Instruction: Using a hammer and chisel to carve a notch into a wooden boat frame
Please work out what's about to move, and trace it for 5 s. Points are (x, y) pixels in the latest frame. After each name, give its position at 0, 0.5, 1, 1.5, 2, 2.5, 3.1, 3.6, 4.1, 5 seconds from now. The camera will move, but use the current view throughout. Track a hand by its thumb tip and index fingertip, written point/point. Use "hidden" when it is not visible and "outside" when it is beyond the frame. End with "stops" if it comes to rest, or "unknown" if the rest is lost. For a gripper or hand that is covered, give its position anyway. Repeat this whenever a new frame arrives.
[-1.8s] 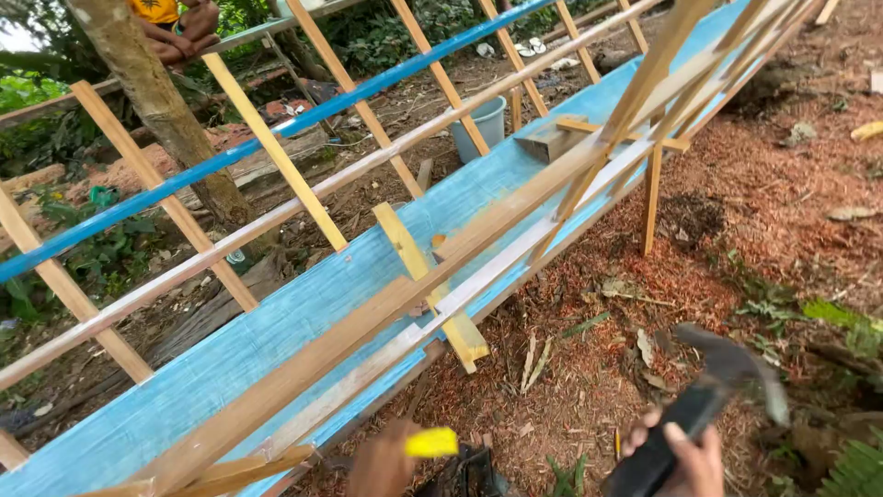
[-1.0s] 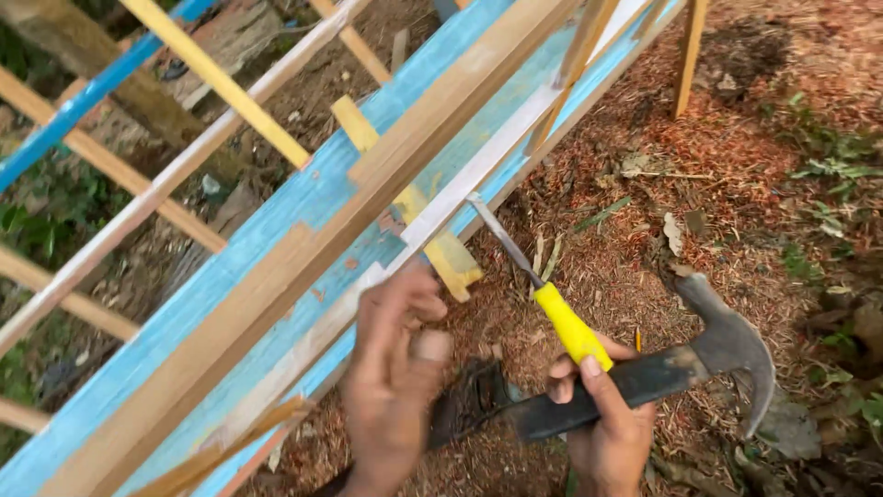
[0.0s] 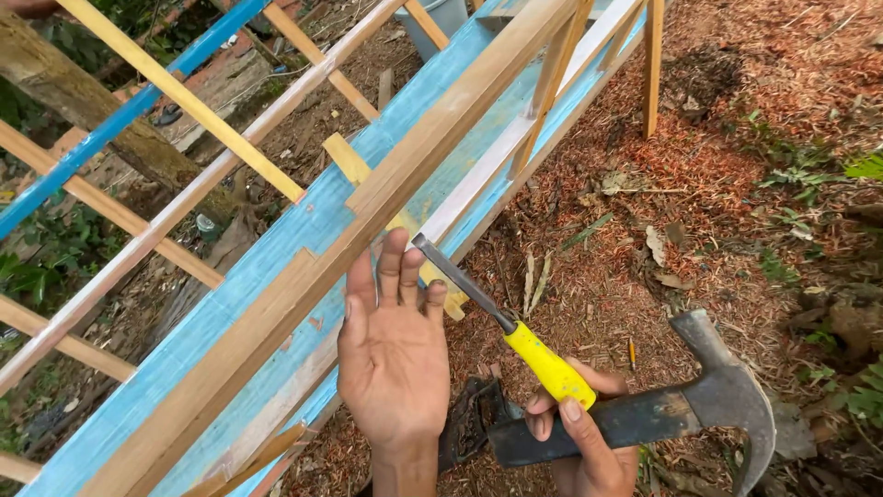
yellow-handled chisel: (516, 334) (484, 358) (466, 327) (459, 317) (463, 315) (466, 314) (481, 320) (489, 319) (495, 316) (467, 358)
claw hammer with black handle: (660, 414) (651, 428) (607, 370) (583, 357) (592, 359) (563, 432) (566, 433) (577, 424) (579, 426) (611, 428)
left hand: (352, 302)/(365, 257) (444, 300)/(440, 282) (408, 282)/(400, 221) (410, 275)/(383, 227) (415, 270)/(395, 221) (414, 267)/(402, 223) (419, 266)/(404, 223) (409, 266)/(395, 227) (414, 260)/(400, 225) (399, 307)/(411, 285)
right hand: (569, 407)/(573, 365) (543, 411)/(558, 375) (526, 377)/(524, 354) (518, 371)/(512, 349) (523, 371)/(517, 349) (531, 427)/(515, 436) (508, 410)/(510, 424) (522, 401)/(522, 419) (521, 401)/(523, 414) (556, 423)/(542, 379)

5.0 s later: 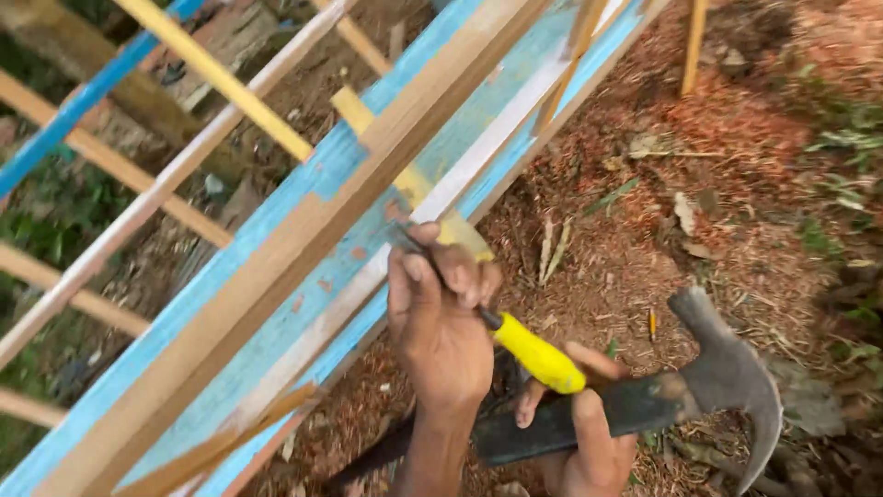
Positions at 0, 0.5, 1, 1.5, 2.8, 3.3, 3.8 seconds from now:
yellow-handled chisel: (494, 322) (464, 301) (464, 304) (467, 308) (488, 342) (484, 351) (462, 334)
claw hammer with black handle: (651, 402) (619, 375) (617, 381) (615, 388) (561, 442) (593, 470) outside
left hand: (419, 263)/(434, 240) (378, 253)/(396, 224) (381, 254)/(394, 222) (388, 253)/(410, 225) (386, 251)/(409, 243) (372, 253)/(400, 232) (371, 231)/(392, 219)
right hand: (589, 394)/(573, 347) (524, 362)/(539, 332) (522, 366)/(535, 337) (520, 368)/(534, 339) (487, 387)/(496, 401) (520, 387)/(531, 385) (518, 409)/(555, 412)

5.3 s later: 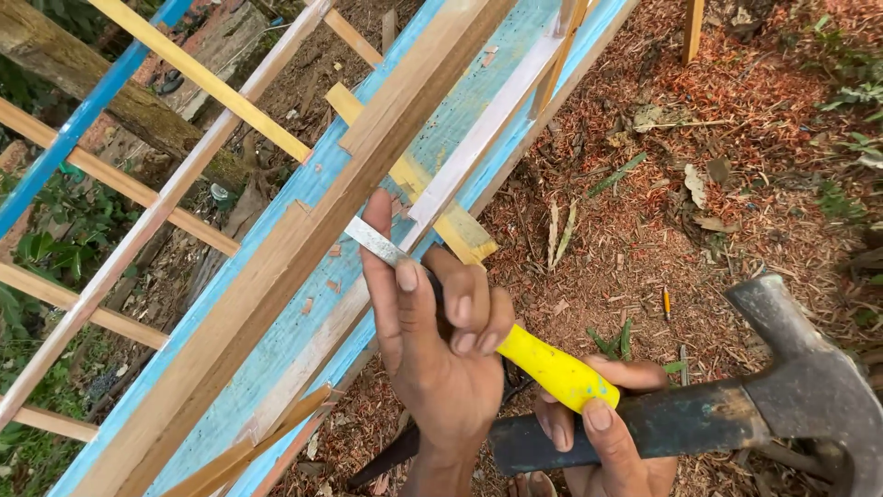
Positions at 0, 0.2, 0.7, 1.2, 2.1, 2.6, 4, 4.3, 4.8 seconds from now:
claw hammer with black handle: (704, 418) (719, 426) (617, 454) (646, 482) (626, 474) (637, 485) (631, 424) (637, 453) (595, 447)
left hand: (416, 272)/(383, 196) (415, 262)/(383, 196) (405, 262)/(378, 198) (410, 266)/(388, 195) (410, 262)/(388, 198) (403, 255)/(388, 192) (423, 264)/(384, 195) (422, 260)/(387, 194) (403, 239)/(387, 200)
right hand: (596, 406)/(597, 367) (629, 429)/(619, 376) (533, 420)/(548, 412) (552, 441)/(597, 411) (531, 432)/(546, 417) (537, 434)/(523, 421) (550, 405)/(568, 380) (545, 421)/(584, 402) (522, 390)/(518, 391)

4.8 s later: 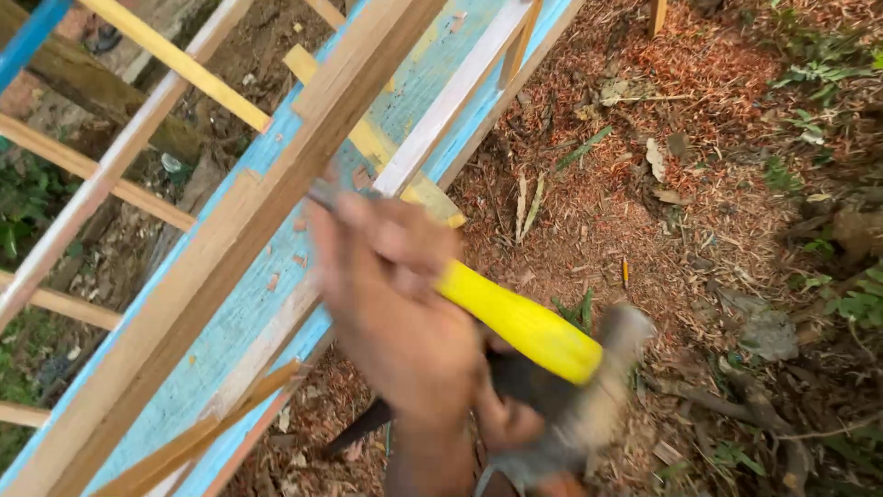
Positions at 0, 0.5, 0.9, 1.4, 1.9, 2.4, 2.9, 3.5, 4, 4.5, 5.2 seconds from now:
yellow-handled chisel: (448, 277) (465, 298) (458, 288) (463, 274) (454, 284) (471, 274) (451, 248) (463, 263) (475, 262) (475, 261) (428, 234)
claw hammer with black handle: (555, 400) (601, 420) (601, 411) (567, 383) (622, 459) (609, 404) (542, 370) (589, 381) (625, 408) (601, 387) (531, 337)
left hand: (359, 204)/(341, 164) (396, 231)/(354, 162) (390, 221)/(347, 154) (377, 209)/(343, 142) (374, 215)/(366, 150) (396, 207)/(373, 137) (359, 177)/(369, 134) (402, 208)/(407, 157) (406, 200)/(403, 151) (405, 202)/(403, 156) (355, 182)/(362, 148)
right hand: (487, 353)/(484, 353) (522, 386)/(564, 360) (519, 381)/(561, 360) (494, 363)/(494, 359) (535, 407)/(559, 390) (527, 374)/(546, 360) (482, 354)/(494, 347) (514, 357)/(532, 347) (543, 370)/(561, 357) (525, 362)/(541, 351) (484, 341)/(495, 327)

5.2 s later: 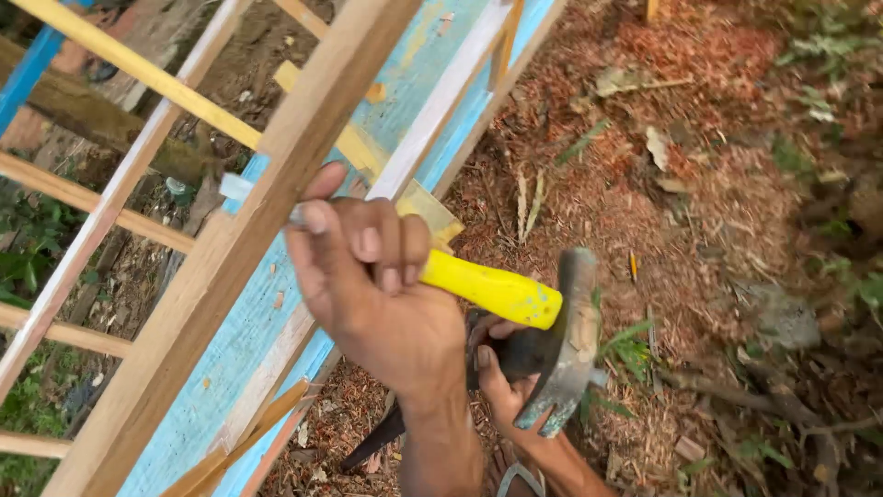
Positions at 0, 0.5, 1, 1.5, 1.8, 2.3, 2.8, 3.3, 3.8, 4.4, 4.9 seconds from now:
yellow-handled chisel: (414, 262) (428, 229) (415, 233) (440, 253) (426, 238) (420, 238) (492, 273) (502, 292) (530, 271) (504, 281) (470, 287)
claw hammer with black handle: (535, 352) (621, 392) (662, 387) (675, 377) (655, 293) (581, 218) (640, 328) (641, 331) (656, 325) (631, 330) (585, 327)
left hand: (335, 218)/(344, 180) (341, 196)/(331, 196) (356, 207)/(362, 225) (326, 206)/(328, 198) (326, 202)/(345, 194) (323, 208)/(339, 205) (428, 238)/(449, 196) (414, 261)/(399, 229) (392, 257)/(385, 240) (407, 263)/(404, 243) (415, 244)/(414, 213)
right hand: (488, 358)/(498, 344) (545, 373)/(560, 362) (583, 367)/(599, 354) (595, 357)/(613, 330) (568, 295)/(603, 218) (510, 227)/(518, 173) (568, 312)/(577, 291) (579, 327)/(579, 310) (594, 316)/(597, 300) (567, 323)/(571, 307) (534, 328)/(537, 309)

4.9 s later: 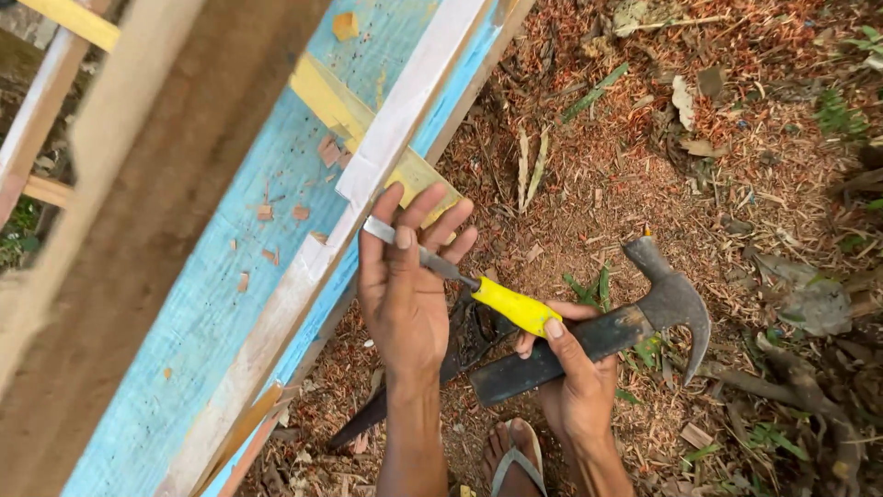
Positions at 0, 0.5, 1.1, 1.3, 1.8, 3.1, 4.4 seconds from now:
yellow-handled chisel: (476, 286) (473, 275) (473, 264) (476, 258) (475, 267) (474, 266) (461, 283)
claw hammer with black handle: (615, 330) (616, 315) (611, 297) (603, 325) (542, 363) (561, 343) (519, 355)
left hand: (406, 237)/(402, 192) (397, 230)/(390, 186) (404, 230)/(408, 210) (405, 229)/(409, 217) (406, 229)/(410, 220) (405, 236)/(407, 206) (392, 247)/(405, 229)
right hand: (553, 330)/(555, 305) (550, 315)/(550, 292) (562, 299)/(555, 281) (562, 318)/(557, 327) (487, 360)/(500, 365) (504, 342)/(518, 348) (465, 366)/(476, 368)

